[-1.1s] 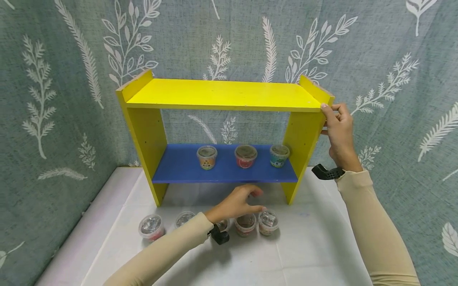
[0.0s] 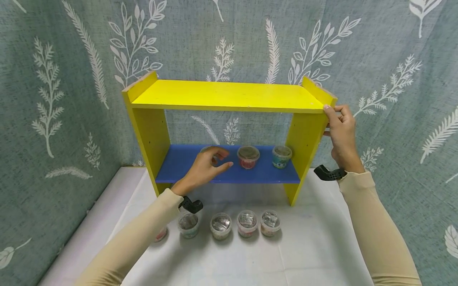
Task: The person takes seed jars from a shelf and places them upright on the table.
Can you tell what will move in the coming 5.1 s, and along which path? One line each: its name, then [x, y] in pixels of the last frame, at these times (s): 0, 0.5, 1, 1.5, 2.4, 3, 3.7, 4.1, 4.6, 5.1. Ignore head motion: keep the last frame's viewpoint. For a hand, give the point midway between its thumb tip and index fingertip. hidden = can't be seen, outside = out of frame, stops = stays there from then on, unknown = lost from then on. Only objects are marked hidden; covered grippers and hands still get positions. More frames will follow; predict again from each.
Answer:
seed jar with orange label: [210, 158] [210, 158] [210, 158] [210, 158] [210, 160] [214, 163] [229, 170] [240, 181] [250, 197] [256, 214]
left hand: [225, 159] [210, 148] [207, 150] [207, 151] [207, 153] [212, 158] [226, 166] [237, 177] [247, 195] [253, 212]

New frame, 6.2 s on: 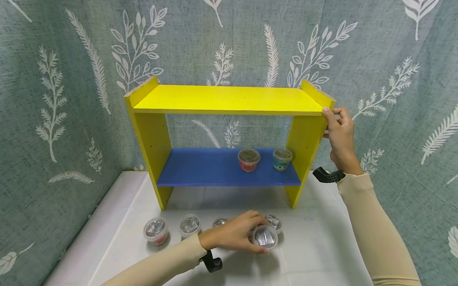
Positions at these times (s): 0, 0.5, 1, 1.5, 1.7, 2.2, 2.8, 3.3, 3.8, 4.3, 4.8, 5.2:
left hand: [262, 237] [262, 241] [263, 244] [262, 242] [261, 235] [254, 208] [244, 175] [239, 158] stops

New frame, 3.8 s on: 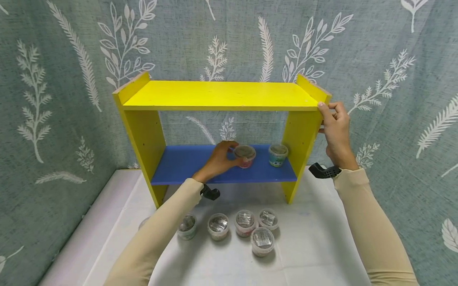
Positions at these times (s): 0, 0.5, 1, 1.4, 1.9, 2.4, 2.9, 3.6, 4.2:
seed jar with red label: [245, 156] [245, 156] [244, 156] [242, 157] [237, 160] [237, 165] [237, 173] [238, 187] [235, 197]
left hand: [236, 153] [236, 152] [238, 152] [237, 153] [231, 155] [232, 161] [232, 169] [233, 183] [230, 193]

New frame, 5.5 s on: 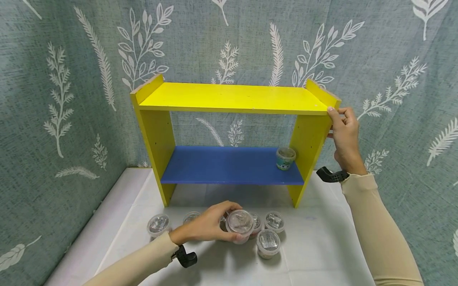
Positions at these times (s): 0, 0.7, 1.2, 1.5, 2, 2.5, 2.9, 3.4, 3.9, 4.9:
seed jar with red label: [240, 226] [242, 235] [242, 242] stops
left hand: [236, 222] [237, 232] [237, 239] [238, 241] [239, 245] [235, 244] [236, 237] [241, 211] [254, 184] [270, 156]

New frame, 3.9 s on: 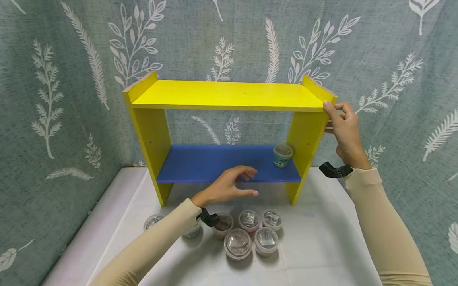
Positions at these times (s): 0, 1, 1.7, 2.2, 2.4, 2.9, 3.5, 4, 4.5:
seed jar with teal label: [283, 156] [283, 156] [283, 155] [283, 154] [283, 155] [282, 154] [274, 156] [269, 161] [267, 165]
left hand: [251, 182] [267, 154] [271, 151] [274, 152] [276, 152] [277, 151] [269, 152] [264, 157] [261, 163]

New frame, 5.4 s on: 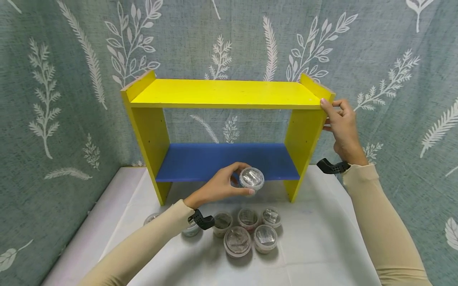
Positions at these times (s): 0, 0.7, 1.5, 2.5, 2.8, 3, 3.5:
seed jar with teal label: [251, 181] [241, 194] [224, 207] [209, 228] [205, 235] [204, 239] [205, 243]
left hand: [246, 180] [236, 193] [221, 207] [205, 227] [201, 233] [200, 238] [199, 242]

